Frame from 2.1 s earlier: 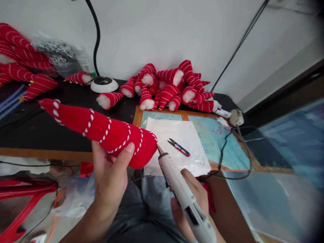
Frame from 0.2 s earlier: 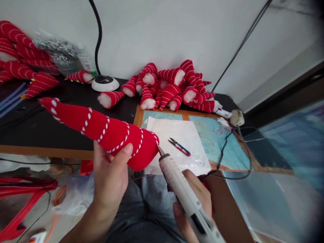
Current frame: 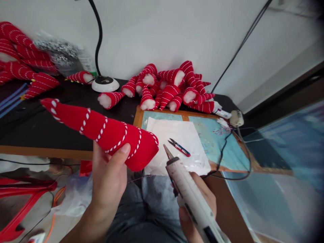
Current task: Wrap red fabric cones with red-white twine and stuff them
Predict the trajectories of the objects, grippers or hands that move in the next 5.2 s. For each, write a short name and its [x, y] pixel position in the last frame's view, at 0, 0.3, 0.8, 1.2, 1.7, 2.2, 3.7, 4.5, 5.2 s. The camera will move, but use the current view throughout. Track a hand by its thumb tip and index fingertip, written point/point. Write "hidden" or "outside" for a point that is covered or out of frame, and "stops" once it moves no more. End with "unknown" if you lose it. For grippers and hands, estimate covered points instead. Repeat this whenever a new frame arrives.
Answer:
red fabric cone wrapped with twine: [111, 134] [118, 136] [132, 138] [131, 140] [137, 138] [132, 138] [141, 141] [139, 138] [145, 129]
white hot glue gun: [191, 197] [184, 197] [189, 151] [197, 146] [199, 149] stops
left hand: [130, 138]/[113, 125] [126, 138]/[120, 127] [125, 129]/[129, 130] [135, 136]/[134, 125] [151, 139]/[137, 124] [147, 139]/[132, 125] [146, 138]/[139, 129] [143, 130]/[138, 128] [154, 136]/[141, 119]
right hand: [178, 202]/[179, 199] [173, 201]/[173, 199] [199, 163]/[193, 153] [203, 154]/[200, 143] [165, 160]/[164, 165] [161, 172]/[162, 160] [180, 171]/[172, 165] [159, 207]/[152, 204] [155, 205]/[149, 207]

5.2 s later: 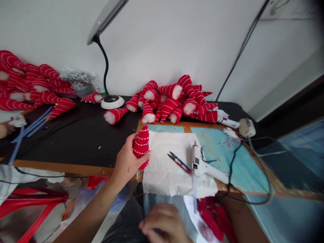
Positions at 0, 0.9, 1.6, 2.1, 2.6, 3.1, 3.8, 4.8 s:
red fabric cone wrapped with twine: [142, 144] [146, 158] [149, 179] [158, 185] [147, 189] [149, 191] [145, 164] [147, 152]
left hand: [150, 152]/[139, 135] [147, 169]/[143, 148] [144, 175]/[145, 170] [142, 178]/[147, 171] [144, 170]/[148, 169] [140, 166]/[141, 168] [127, 171]/[143, 158] [138, 158]/[144, 153]
right hand: [146, 233]/[140, 234] [145, 155]/[153, 144] [155, 168]/[153, 153] [170, 167]/[148, 153] [148, 175]/[148, 154] [151, 177]/[147, 156] [160, 152]/[153, 145] [153, 168]/[151, 161]

